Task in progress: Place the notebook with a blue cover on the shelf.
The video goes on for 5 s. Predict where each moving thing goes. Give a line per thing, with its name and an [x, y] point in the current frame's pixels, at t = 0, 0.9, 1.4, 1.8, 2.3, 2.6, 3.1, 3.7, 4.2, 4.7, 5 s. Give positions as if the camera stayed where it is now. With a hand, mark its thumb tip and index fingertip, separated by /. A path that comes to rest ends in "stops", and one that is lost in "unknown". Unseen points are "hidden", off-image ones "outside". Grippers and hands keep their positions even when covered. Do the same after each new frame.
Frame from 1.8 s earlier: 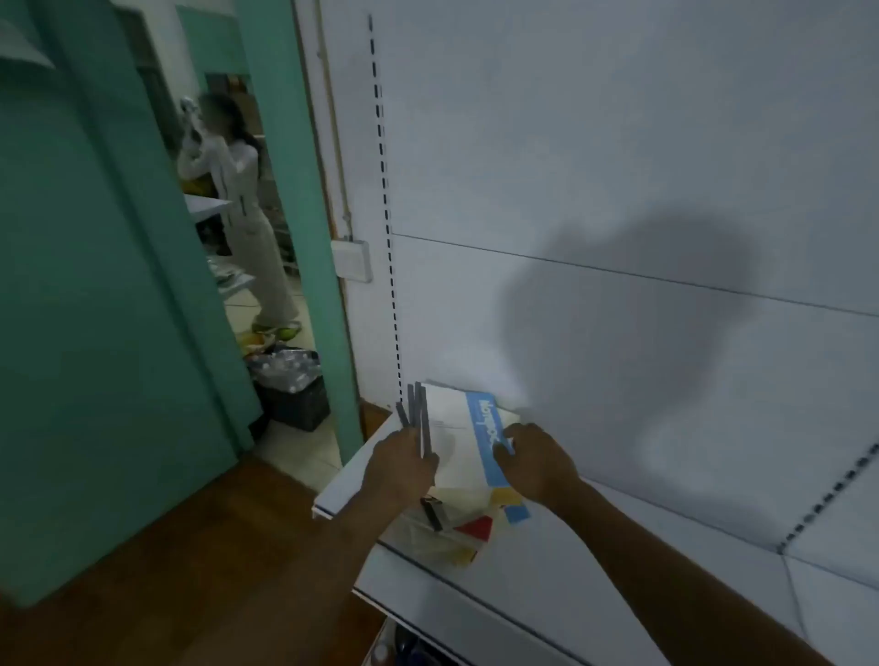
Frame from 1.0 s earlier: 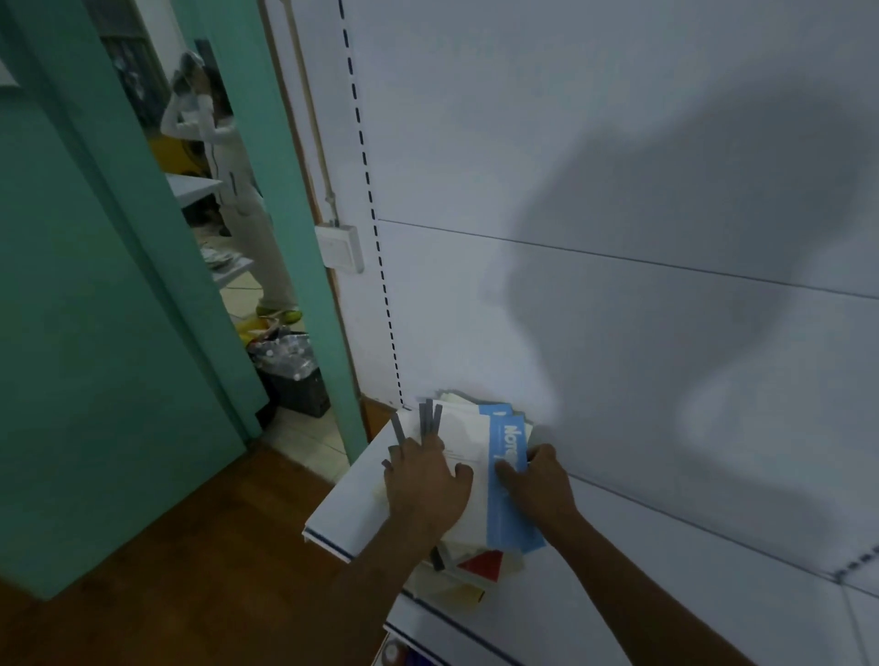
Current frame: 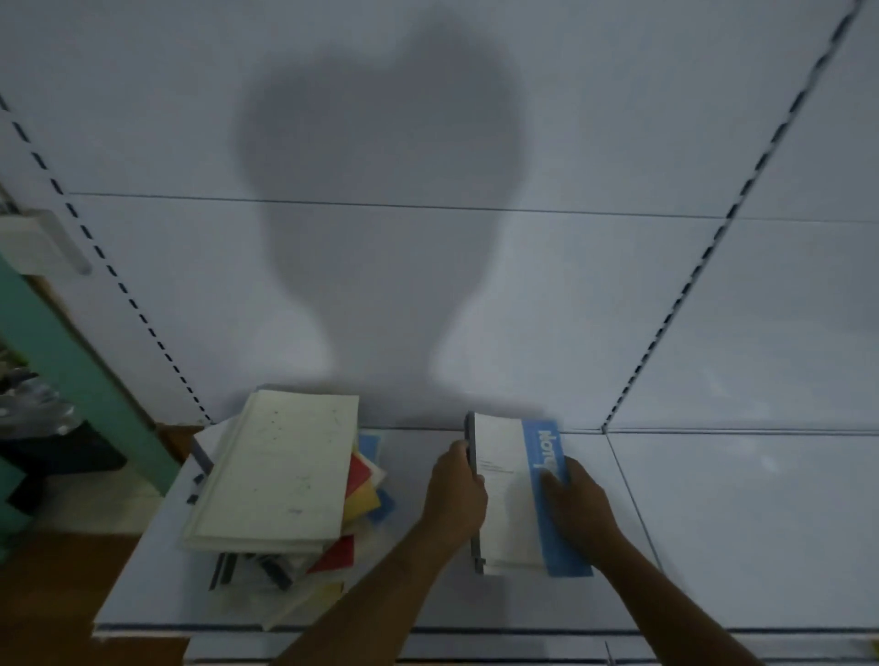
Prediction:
pale green speckled notebooks: [279, 467] [279, 467] [313, 455] [331, 455] [453, 445] [498, 449] [313, 467] [370, 450] [596, 479] [634, 495] [635, 490]
left hand: [478, 473]/[472, 446] [385, 408]/[383, 415] [249, 465]/[216, 456] [268, 451]/[250, 452] [401, 445]/[373, 421] [456, 444]/[436, 425] [271, 473]/[249, 464] [330, 435]/[300, 402] [583, 460]/[560, 434] [632, 502]/[600, 481] [640, 506]/[594, 470]
right hand: [541, 467]/[547, 469] [412, 436]/[410, 443] [317, 464]/[325, 471] [330, 451]/[338, 449] [468, 444]/[463, 446] [516, 459]/[510, 457] [357, 475]/[346, 472] [384, 449]/[385, 451] [626, 477]/[632, 477] [670, 490]/[672, 464] [659, 489]/[664, 468]

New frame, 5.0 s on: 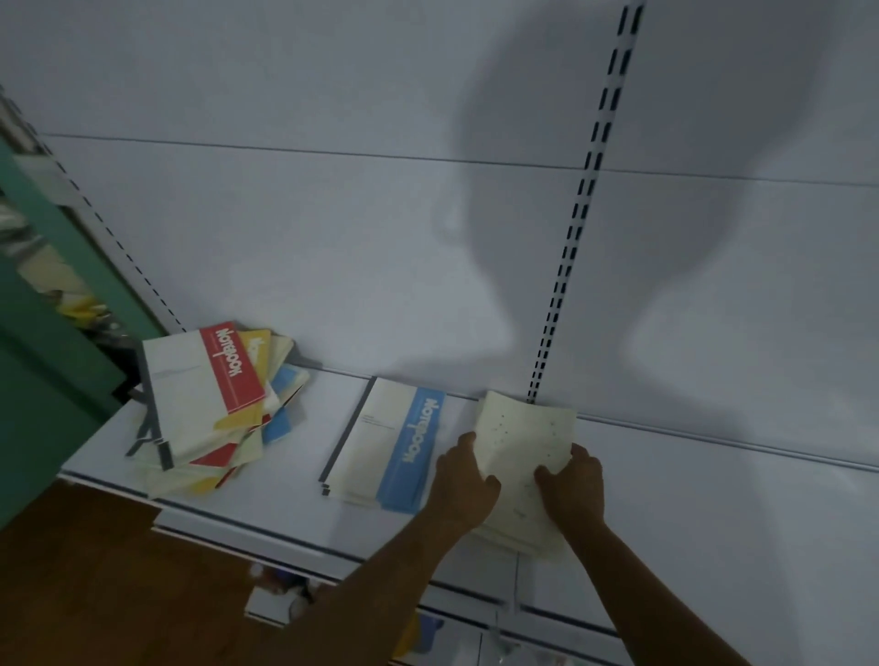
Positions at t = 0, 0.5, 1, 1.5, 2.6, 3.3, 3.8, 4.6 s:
red-striped notebooks: [202, 389] [202, 389] [218, 382] [224, 392] [426, 409] outside [834, 582] [668, 508]
left hand: [499, 477]/[476, 437] [407, 415]/[398, 399] [139, 408]/[124, 402] [130, 413]/[118, 408] [357, 434]/[362, 423] outside [793, 614]/[770, 565] [642, 537]/[623, 513]
right hand: [540, 469]/[562, 452] [475, 417]/[492, 401] [229, 379]/[235, 380] [226, 387]/[238, 401] [441, 417]/[446, 423] outside outside [719, 513]/[733, 520]

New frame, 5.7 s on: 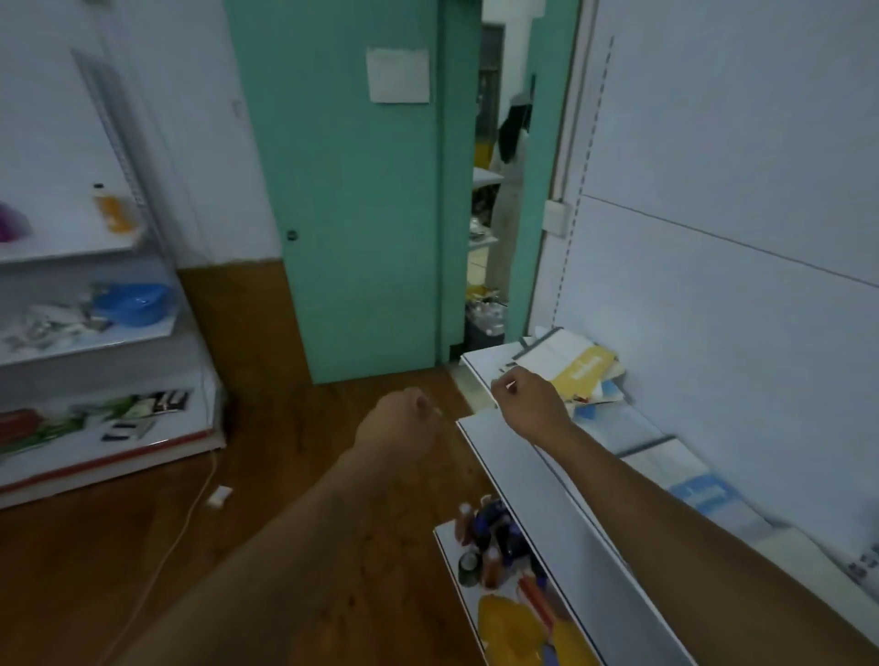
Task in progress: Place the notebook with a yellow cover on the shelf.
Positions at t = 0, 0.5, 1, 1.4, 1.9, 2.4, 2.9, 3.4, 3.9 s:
yellow-striped notebooks: [566, 365] [566, 365] [566, 365] [560, 365] [561, 366] [554, 382] [581, 370] [706, 556] outside
left hand: [435, 407]/[428, 409] [392, 353]/[388, 355] [475, 318]/[471, 322] [526, 330]/[517, 335] [527, 355]/[529, 356] [521, 352]/[516, 366] [543, 352]/[549, 348] [633, 490]/[660, 487] outside
right hand: [496, 379]/[497, 386] [427, 334]/[431, 339] [496, 309]/[496, 314] [571, 342]/[582, 350] [560, 363]/[580, 370] [568, 376]/[587, 390] [594, 371]/[613, 386] [717, 574]/[737, 601] unknown

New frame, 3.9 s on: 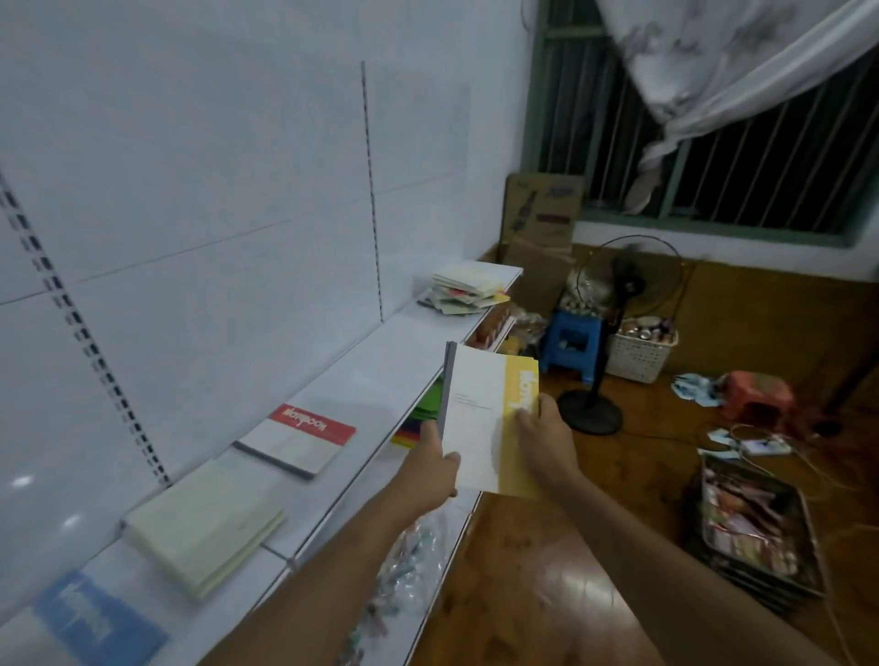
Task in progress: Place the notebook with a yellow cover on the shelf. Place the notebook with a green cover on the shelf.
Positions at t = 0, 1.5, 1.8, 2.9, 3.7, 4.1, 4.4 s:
yellow-striped notebooks: [490, 420] [378, 332] [355, 368] [342, 390] stops
left hand: [452, 447]/[445, 426] [367, 348]/[371, 353] [348, 378]/[336, 382] [293, 509]/[290, 519] outside unknown
right hand: [519, 409]/[525, 397] [388, 315]/[387, 311] [363, 351]/[357, 343] [253, 477]/[240, 482] outside unknown

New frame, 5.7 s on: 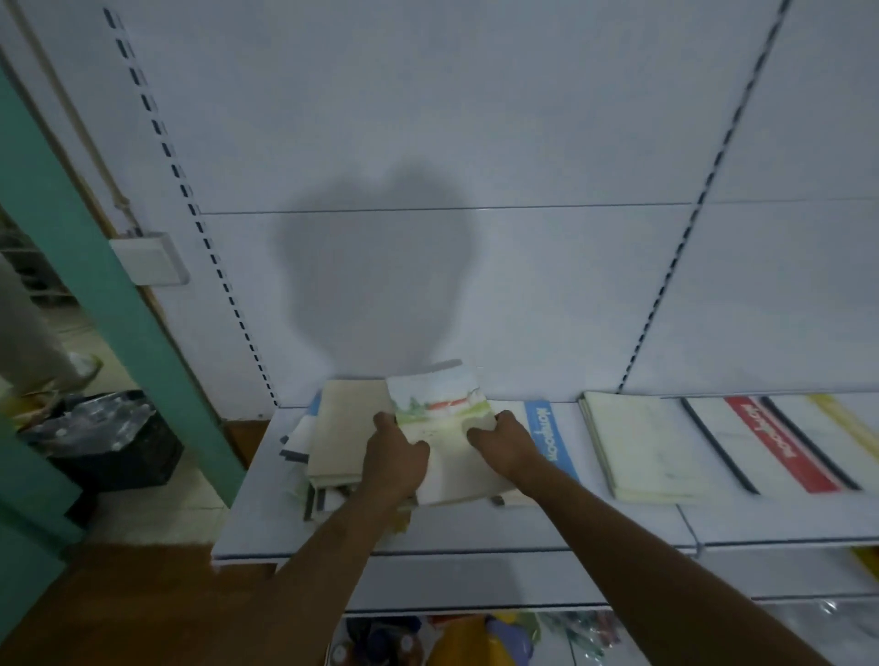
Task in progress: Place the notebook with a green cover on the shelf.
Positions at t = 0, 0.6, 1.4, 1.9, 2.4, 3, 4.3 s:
notebook with green landscape cover: [446, 433] [637, 461] outside outside outside outside outside
left hand: [419, 442]/[396, 425] [606, 452]/[595, 426] outside outside outside outside outside
right hand: [470, 430]/[488, 423] [681, 456]/[698, 465] outside outside outside outside outside

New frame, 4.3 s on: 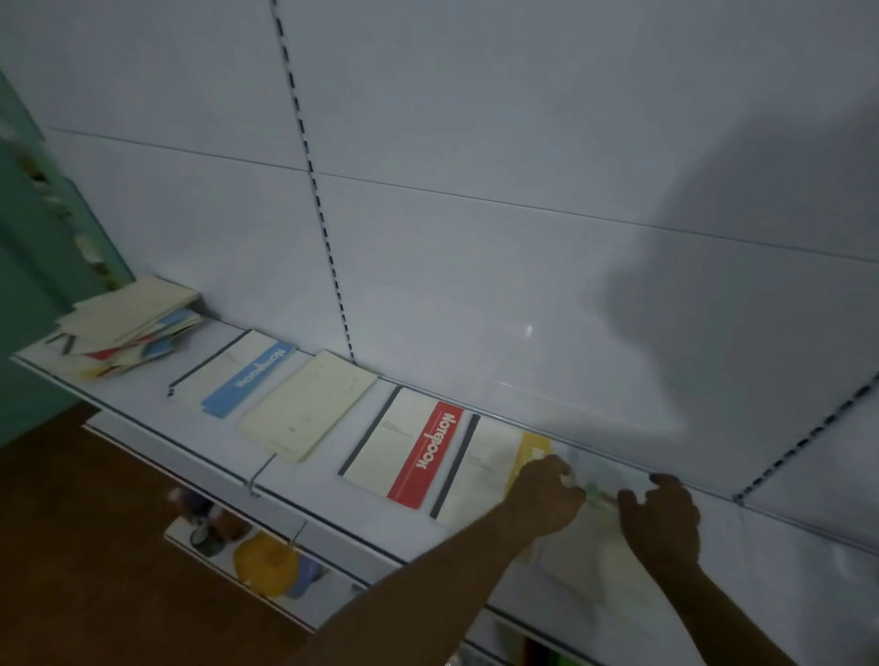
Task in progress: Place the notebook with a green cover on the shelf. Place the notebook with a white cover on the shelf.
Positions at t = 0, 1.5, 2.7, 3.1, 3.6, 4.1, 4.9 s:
notebook with green landscape cover: [597, 536] hidden hidden hidden hidden hidden [507, 511]
plain cream notebooks: [126, 310] [126, 310] [126, 310] [126, 310] [126, 310] [134, 320] [111, 420]
left hand: [580, 486]/[564, 466] outside outside outside [65, 297]/[73, 305] [83, 298]/[92, 306] [68, 371]/[98, 378]
right hand: [621, 496]/[649, 487] outside outside [41, 288]/[56, 294] [123, 312]/[135, 323] [127, 315]/[142, 326] [72, 427]/[98, 445]

